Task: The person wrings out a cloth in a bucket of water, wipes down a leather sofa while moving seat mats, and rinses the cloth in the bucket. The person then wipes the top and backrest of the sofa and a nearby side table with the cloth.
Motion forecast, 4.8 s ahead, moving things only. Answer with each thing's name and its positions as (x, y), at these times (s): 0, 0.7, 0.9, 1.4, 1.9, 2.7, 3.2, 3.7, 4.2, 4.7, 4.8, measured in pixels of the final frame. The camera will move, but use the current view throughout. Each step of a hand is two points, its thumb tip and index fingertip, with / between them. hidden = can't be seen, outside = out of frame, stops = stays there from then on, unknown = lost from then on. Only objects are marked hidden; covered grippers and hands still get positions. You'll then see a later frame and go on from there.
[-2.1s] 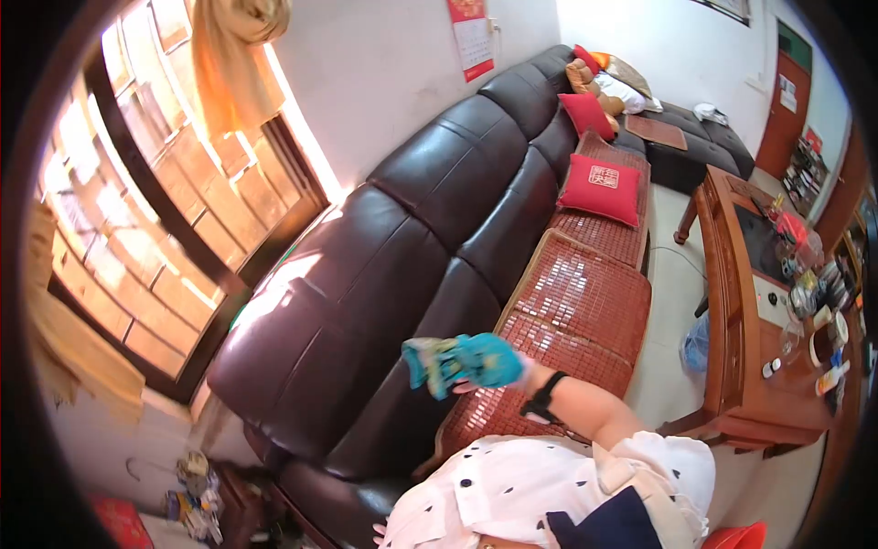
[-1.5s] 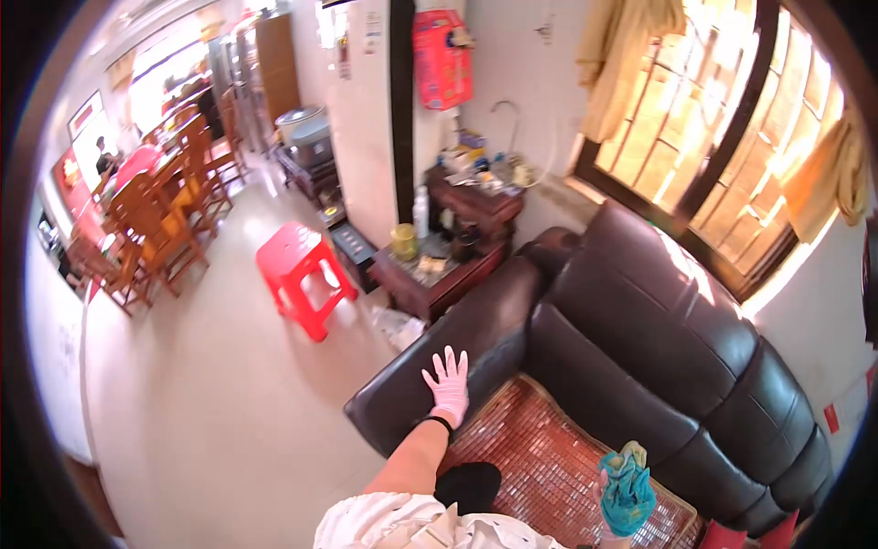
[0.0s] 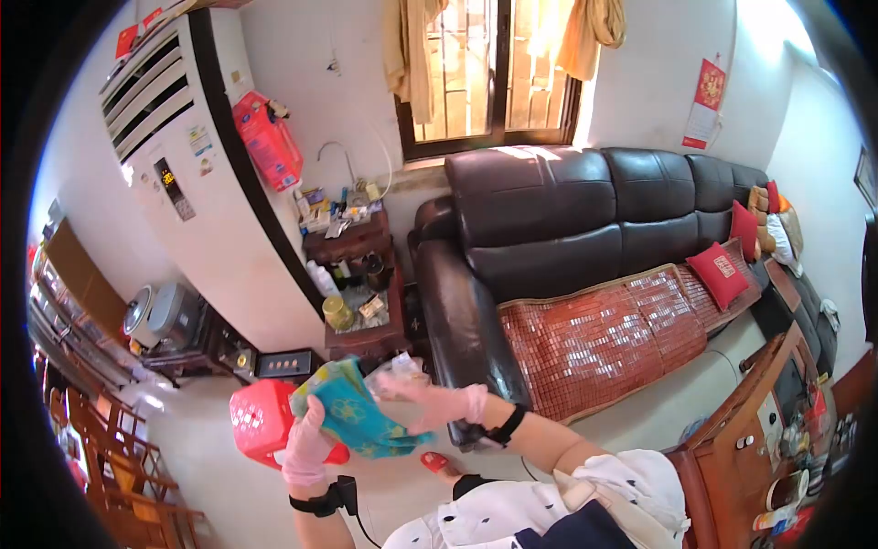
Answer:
teal cleaning cloth: (354, 409) (335, 313) (326, 288) (340, 281) (354, 235) (370, 229) (373, 225) (368, 222) (378, 221) (366, 224) (364, 219)
left hand: (303, 390)/(332, 381) (319, 291)/(345, 291) (310, 268)/(334, 268) (313, 271)/(323, 260) (345, 249)/(344, 243) (318, 292)/(320, 293) (333, 252)/(327, 239) (342, 238)/(339, 225) (342, 231)/(336, 218) stops
right hand: (407, 423)/(384, 390) (331, 281)/(359, 299) (334, 254)/(343, 273) (364, 248)/(377, 259) (384, 229)/(370, 230) (356, 234)/(361, 221) (358, 230)/(367, 217) (352, 231)/(359, 218) (361, 225)/(366, 213) (349, 231)/(350, 220) (359, 229)/(360, 217)

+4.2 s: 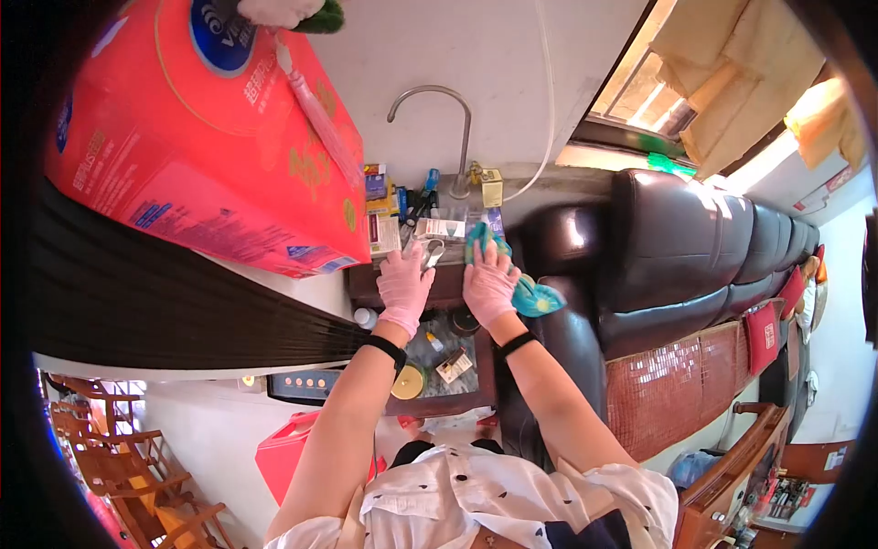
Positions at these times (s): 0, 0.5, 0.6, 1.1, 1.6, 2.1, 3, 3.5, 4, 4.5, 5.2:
teal cleaning cloth: (505, 268) (483, 272) (479, 260) (493, 274) (477, 215) (481, 198) (481, 201) (479, 199) (478, 218) (453, 215) (509, 232)
right hand: (469, 267)/(479, 240) (448, 281)/(449, 255) (469, 281)/(471, 253) (497, 265)/(495, 251) (450, 214)/(438, 196) (477, 207)/(476, 191) (433, 192)/(442, 195) (456, 209)/(465, 200) (430, 198)/(433, 190) (466, 205)/(459, 196) (529, 213)/(539, 199)

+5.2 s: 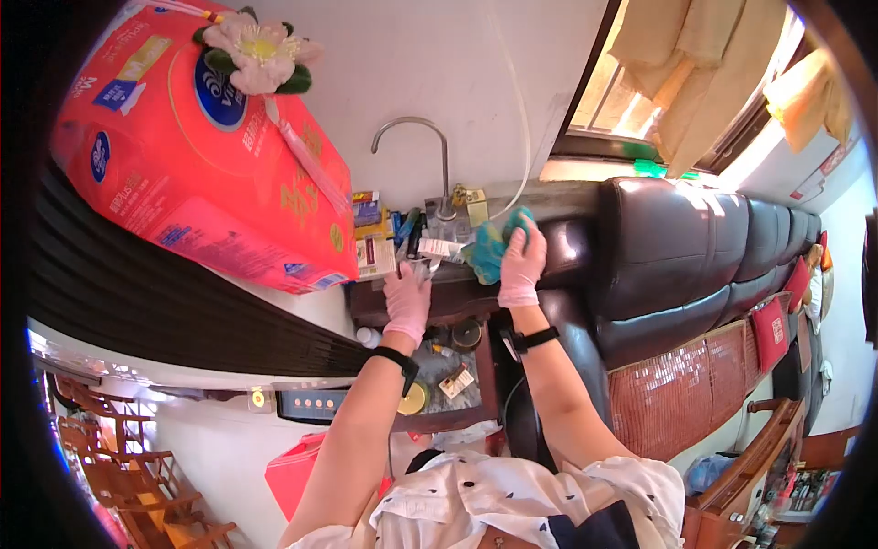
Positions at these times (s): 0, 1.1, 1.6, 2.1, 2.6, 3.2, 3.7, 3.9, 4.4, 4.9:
teal cleaning cloth: (494, 247) (453, 304) (413, 308) (360, 303) (334, 318) (301, 300) (261, 298) (332, 312) (369, 288) (435, 313)
left hand: (427, 280)/(407, 260) (385, 373)/(388, 366) (367, 444)/(366, 445) (351, 464)/(352, 463) (355, 487)/(356, 495) (350, 494)/(353, 501) (354, 500)/(357, 506) (349, 493)/(353, 500) (358, 496)/(360, 501) (363, 494)/(364, 498)
right hand: (511, 228)/(520, 214) (416, 304)/(414, 279) (374, 308)/(367, 287) (359, 315)/(356, 306) (311, 288)/(317, 269) (296, 308)/(302, 282) (260, 310)/(266, 275) (312, 326)/(320, 302) (359, 303)/(361, 286) (424, 324)/(415, 312)

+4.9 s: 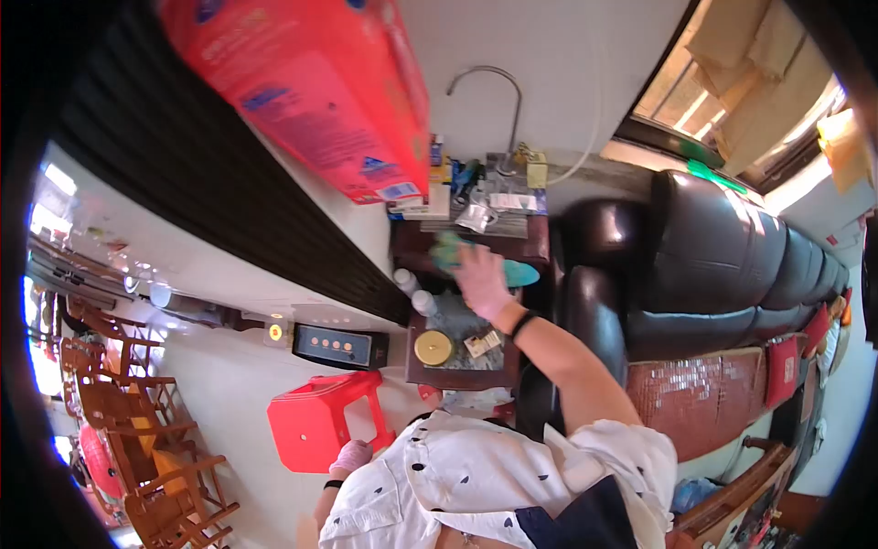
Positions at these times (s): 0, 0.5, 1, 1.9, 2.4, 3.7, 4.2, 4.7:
teal cleaning cloth: (480, 264) (527, 269) (573, 255) (523, 286) (545, 236) (563, 259) (551, 247) (555, 220)
left hand: (366, 441)/(365, 446) (376, 422)/(374, 429) (372, 438)/(373, 443) (378, 439)/(379, 442) (485, 297)/(482, 259) unknown
right hand: (467, 272)/(460, 259) (506, 283)/(496, 264) (557, 268)/(559, 252) (500, 287)/(517, 269) (546, 248)/(542, 238) (556, 249)/(552, 236) (546, 247)/(551, 235) (547, 221)/(551, 210)

